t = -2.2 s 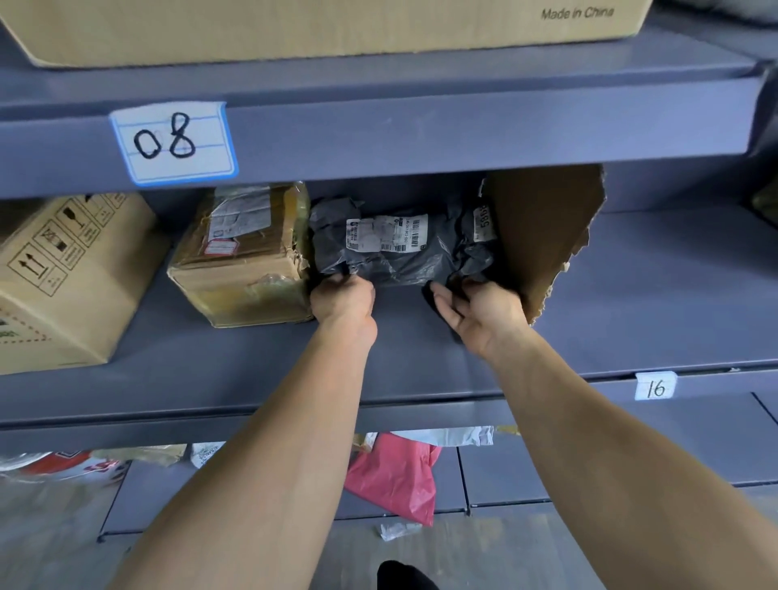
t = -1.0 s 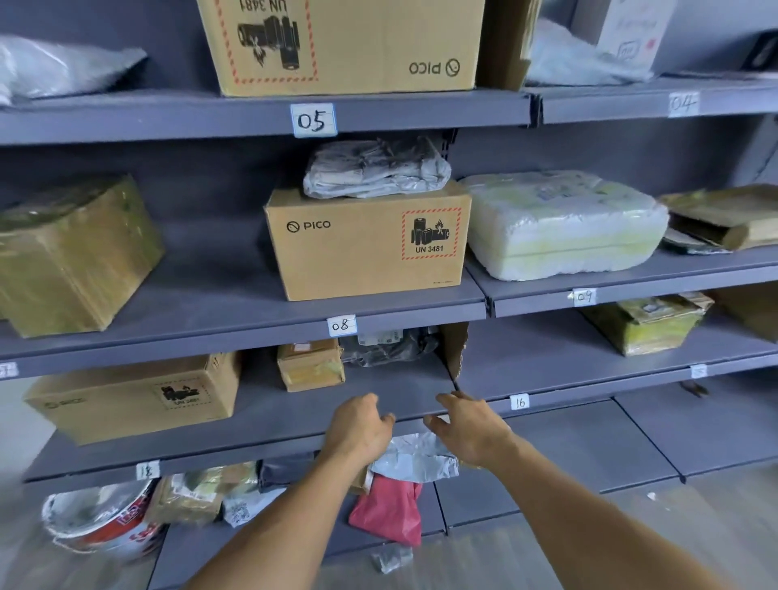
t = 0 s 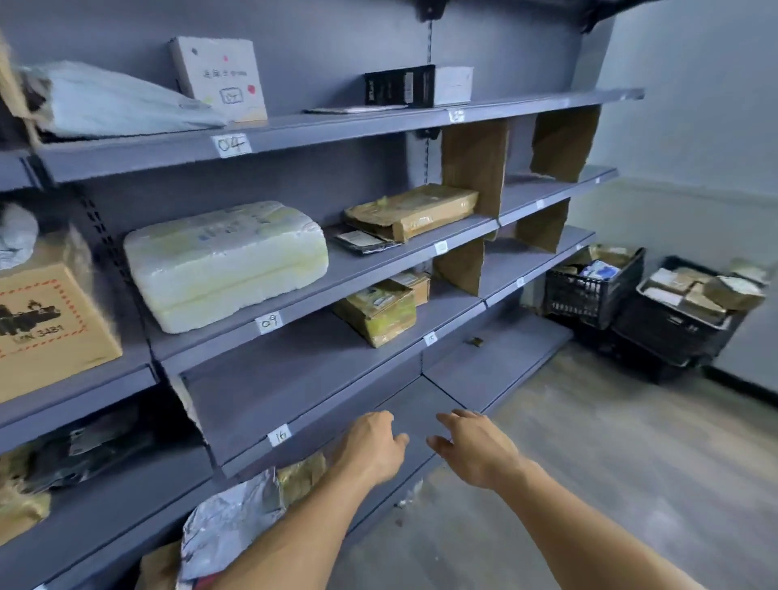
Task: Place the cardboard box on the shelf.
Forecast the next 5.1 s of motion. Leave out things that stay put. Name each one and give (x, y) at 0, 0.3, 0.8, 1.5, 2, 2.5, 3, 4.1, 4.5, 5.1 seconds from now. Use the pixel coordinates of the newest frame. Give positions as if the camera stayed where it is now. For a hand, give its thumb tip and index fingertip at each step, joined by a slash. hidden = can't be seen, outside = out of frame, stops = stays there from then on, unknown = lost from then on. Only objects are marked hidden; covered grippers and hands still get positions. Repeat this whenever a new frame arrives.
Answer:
small cardboard box labeled 16: (734, 292) (734, 292) (734, 292) (734, 292) (734, 292) (734, 292) (734, 292) (741, 292) (749, 274) (771, 196)
left hand: (404, 429)/(388, 413) (516, 410)/(497, 397) (612, 345)/(599, 335) (675, 293)/(666, 291) (722, 265)/(712, 265) (743, 253)/(735, 255) (745, 253)/(736, 257) (726, 281)/(723, 282) (735, 264)/(731, 264) (753, 199)/(750, 196)
right hand: (429, 432)/(439, 413) (547, 417)/(555, 409) (647, 366)/(662, 374) (707, 310)/(719, 320) (747, 281)/(755, 292) (767, 265)/(774, 276) (768, 267)/(774, 277) (740, 292)/(745, 301) (749, 273)/(756, 281) (770, 201)/outside

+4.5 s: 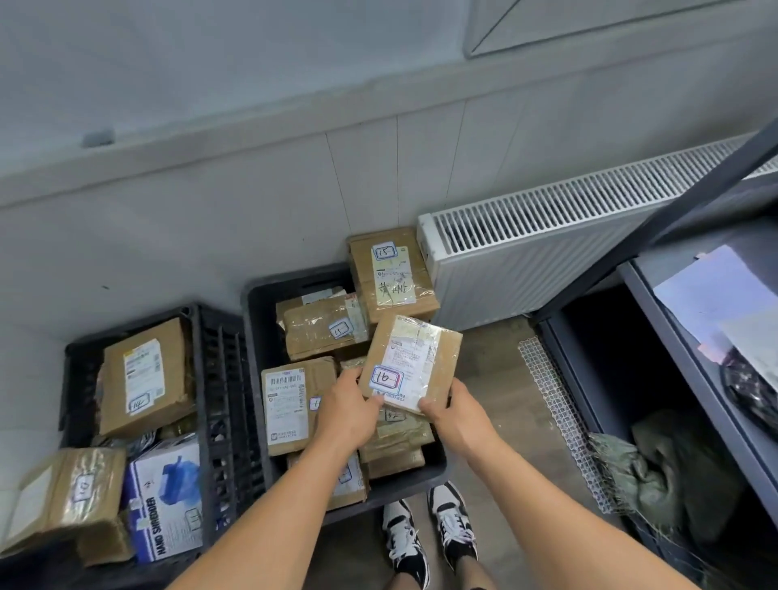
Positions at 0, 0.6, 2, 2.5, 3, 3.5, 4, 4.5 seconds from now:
small cardboard box labeled 16: (411, 364) (320, 247) hidden hidden hidden hidden hidden hidden
left hand: (382, 391)/(370, 370) (273, 343)/(243, 308) unknown
right hand: (423, 401)/(435, 381) (341, 339)/(362, 262) unknown

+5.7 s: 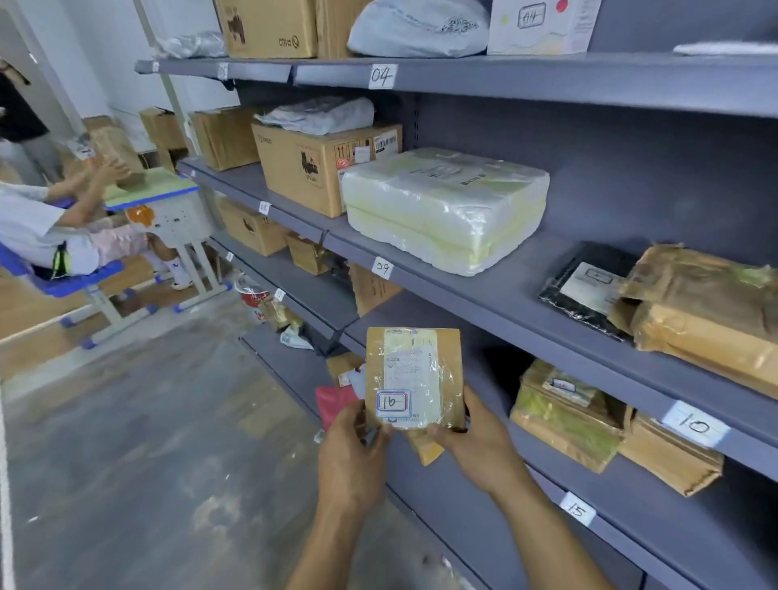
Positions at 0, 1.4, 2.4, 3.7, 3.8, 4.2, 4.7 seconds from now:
small cardboard box labeled 16: (415, 378) (389, 308) (405, 291) (396, 297) stops
left hand: (392, 423)/(383, 404) (371, 321)/(373, 315) (391, 305)/(386, 287) (356, 310)/(361, 308) (350, 309)/(358, 305) (351, 327)/(364, 320) (463, 424)/(487, 414)
right hand: (431, 428)/(435, 386) (393, 329)/(408, 326) (410, 296)/(414, 308) (377, 320)/(398, 321) (372, 320)/(396, 324) (371, 343)/(408, 343) (485, 459)/(535, 468)

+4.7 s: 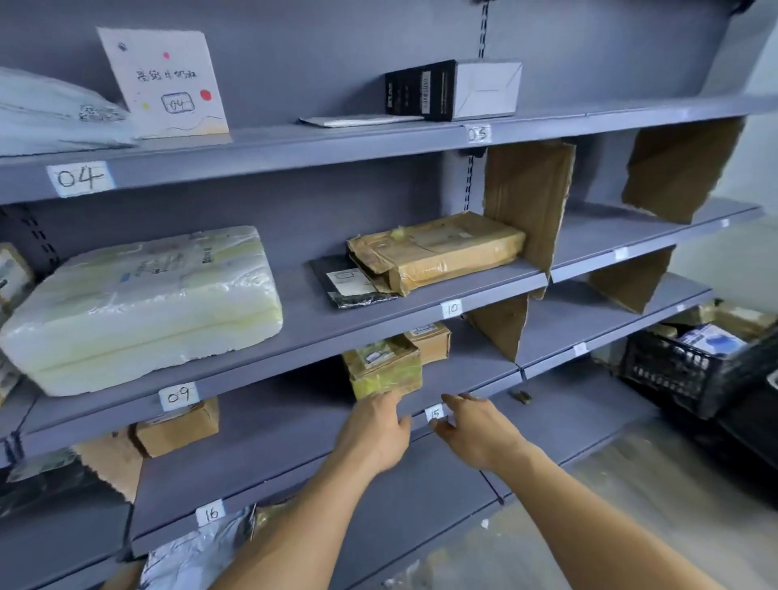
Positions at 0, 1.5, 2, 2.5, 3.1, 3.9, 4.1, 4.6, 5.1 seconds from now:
left hand: (408, 410)/(403, 393) (773, 360)/(766, 352) outside outside outside outside outside outside outside
right hand: (431, 415)/(443, 393) outside outside outside outside outside outside outside outside

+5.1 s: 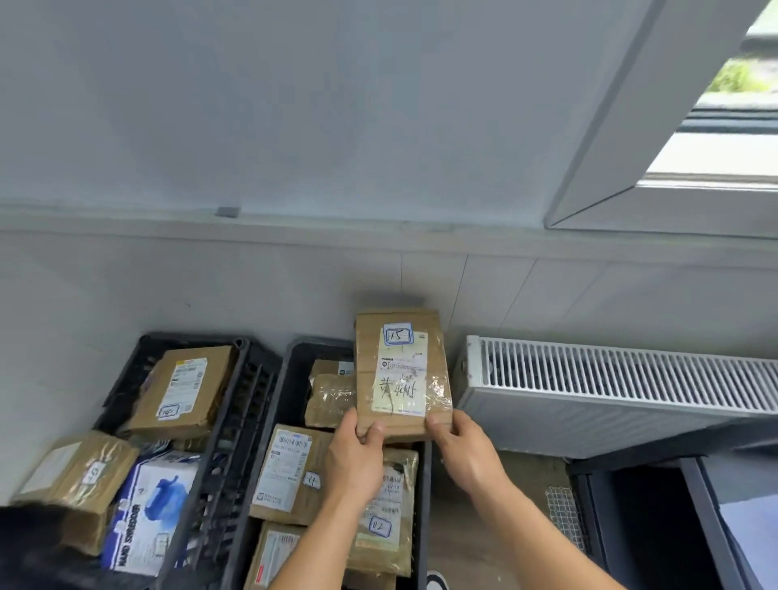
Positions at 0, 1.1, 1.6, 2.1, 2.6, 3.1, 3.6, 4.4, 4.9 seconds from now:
taped cardboard box labeled 15: (401, 371) (173, 453) outside outside hidden hidden hidden hidden hidden
left hand: (379, 418)/(372, 407) outside outside unknown
right hand: (431, 412)/(431, 411) outside outside unknown

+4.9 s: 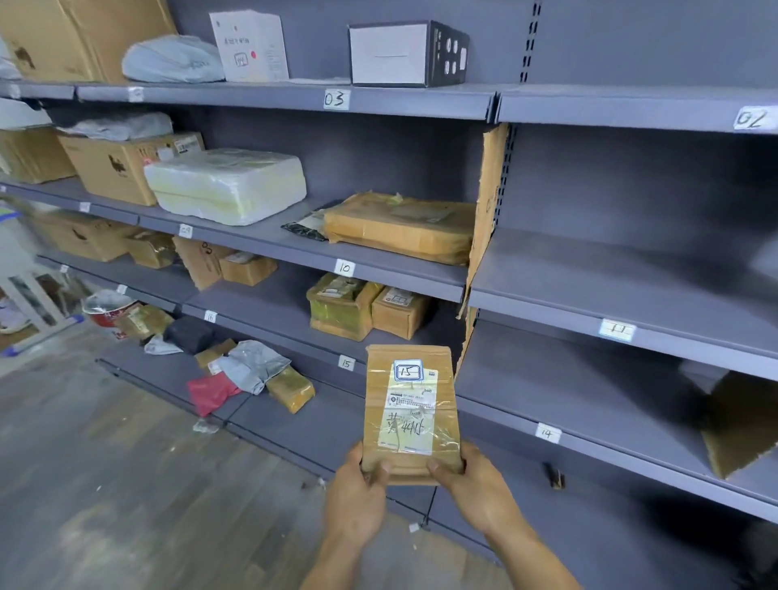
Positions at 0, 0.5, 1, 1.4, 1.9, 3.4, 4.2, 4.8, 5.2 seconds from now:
taped cardboard box labeled 15: (411, 411) (400, 370) (416, 345) (419, 342) (425, 335) (434, 326) (434, 326) (434, 326) hidden
left hand: (387, 458)/(381, 438) (374, 400)/(374, 387) (393, 367)/(394, 361) (399, 358)/(399, 358) (407, 342)/(393, 350) (401, 348)/(398, 345) (396, 372)/(399, 364) (612, 556)/(613, 525) outside
right hand: (433, 459)/(437, 445) (414, 413)/(421, 411) (425, 382)/(432, 382) (429, 370)/(437, 374) (437, 348)/(442, 377) (424, 351)/(440, 354) (415, 394)/(443, 394) outside outside

